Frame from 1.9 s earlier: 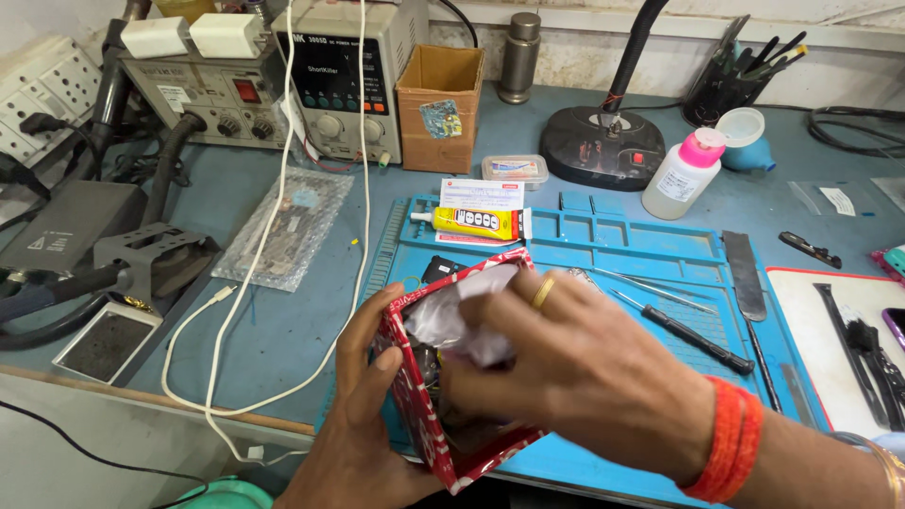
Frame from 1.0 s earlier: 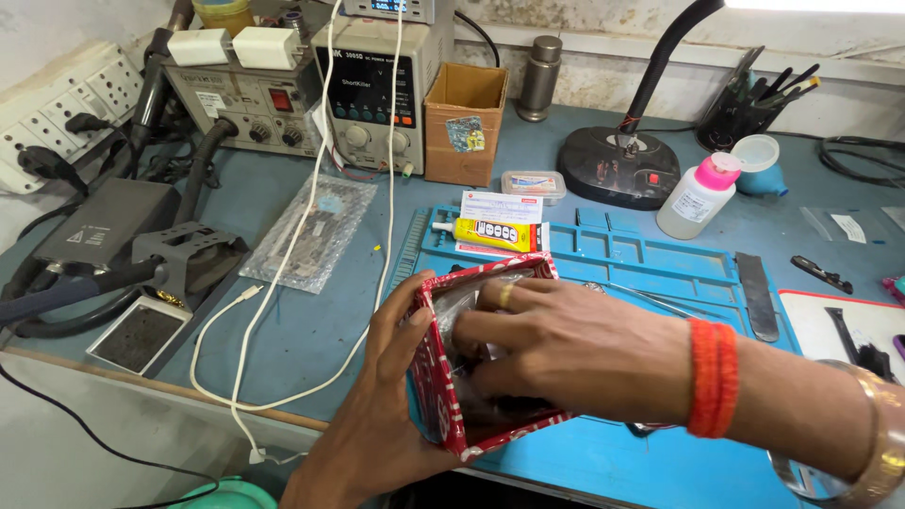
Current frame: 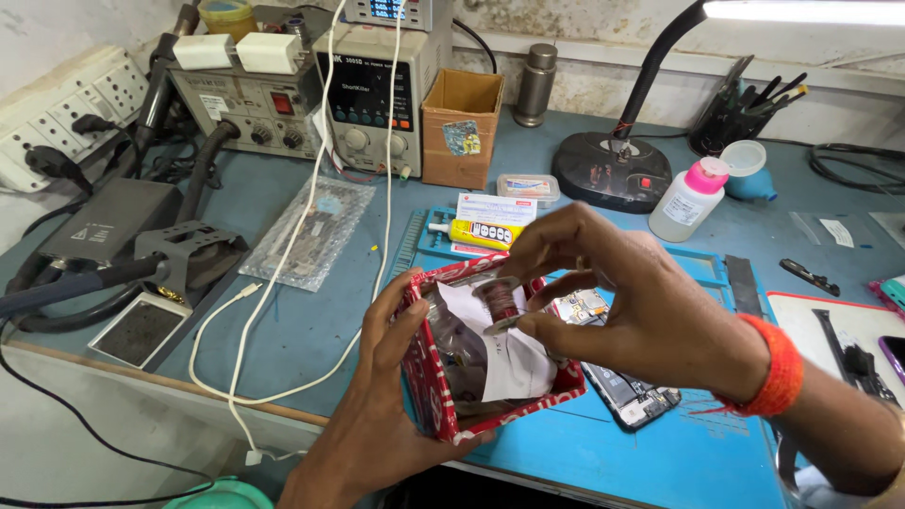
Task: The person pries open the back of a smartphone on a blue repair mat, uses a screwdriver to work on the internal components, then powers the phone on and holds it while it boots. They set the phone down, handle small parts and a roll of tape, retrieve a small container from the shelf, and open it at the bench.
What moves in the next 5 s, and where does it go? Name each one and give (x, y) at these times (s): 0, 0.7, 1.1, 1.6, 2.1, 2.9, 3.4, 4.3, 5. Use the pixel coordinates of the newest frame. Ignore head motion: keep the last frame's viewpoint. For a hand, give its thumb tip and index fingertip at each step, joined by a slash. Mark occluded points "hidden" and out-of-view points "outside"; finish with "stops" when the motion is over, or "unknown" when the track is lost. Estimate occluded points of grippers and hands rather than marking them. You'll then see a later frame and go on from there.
red and white patterned box: (489, 349) (488, 347) (484, 346) (479, 340) (465, 341) (428, 322) (501, 284) (521, 17) (479, 65)
small spool of wire: (499, 303) (493, 272) (494, 256) (501, 239) (477, 254) hidden hidden hidden (534, 338)
left hand: (487, 440)/(422, 302) (488, 436)/(423, 295) (485, 436)/(416, 289) (481, 434)/(429, 293) (452, 433)/(440, 345) (419, 415)/(389, 301) (474, 370)/(426, 209) (460, 170)/(485, 151) (483, 148)/(505, 123)
right hand: (525, 324)/(513, 252) (501, 308)/(468, 224) (500, 281)/(479, 189) (502, 262)/(480, 203) (467, 277)/(454, 246) (535, 352)/(527, 332) (572, 397)/(555, 203) (508, 67)/(557, 10) (518, 57)/(507, 53)

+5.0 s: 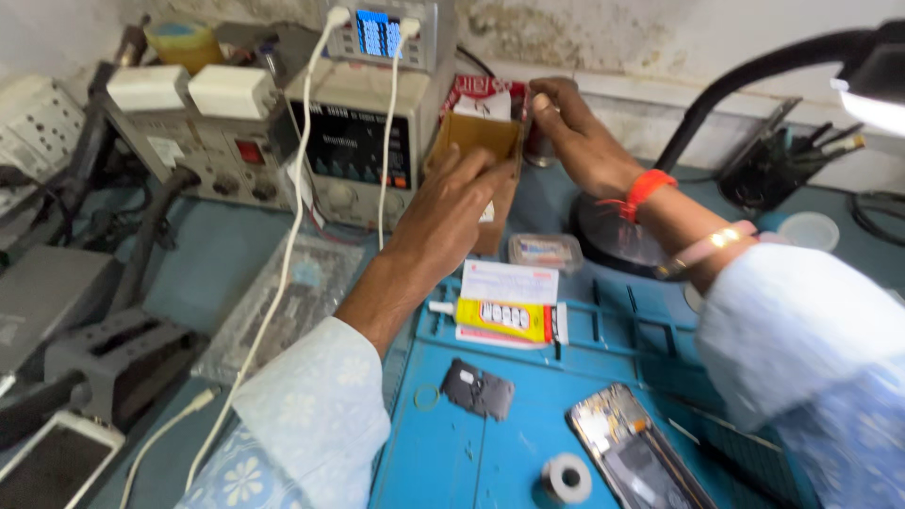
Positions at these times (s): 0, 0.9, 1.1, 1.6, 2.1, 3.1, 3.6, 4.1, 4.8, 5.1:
small spool of wire: (564, 481) (564, 481) (564, 481) (556, 448) (579, 489) stops
round yellow container with blue centre: (184, 45) (184, 45) (184, 45) (184, 45) (184, 45) (184, 45) (184, 45) (206, 53) outside (350, 404)
left hand: (490, 200)/(516, 172) outside outside (546, 466)/(565, 424) (511, 476)/(528, 441) (142, 371)/(133, 325) (165, 343)/(166, 325) (189, 350)/(190, 335) (140, 349)/(140, 334) (128, 416)/(100, 379)
right hand: (533, 96)/(518, 87) (606, 502)/(587, 410) (612, 499)/(613, 405) outside/(639, 438) outside/(562, 428) (181, 249)/(189, 236) (157, 160)/(167, 145) (213, 82)/(239, 36) (196, 33)/outside (399, 430)/(371, 336)

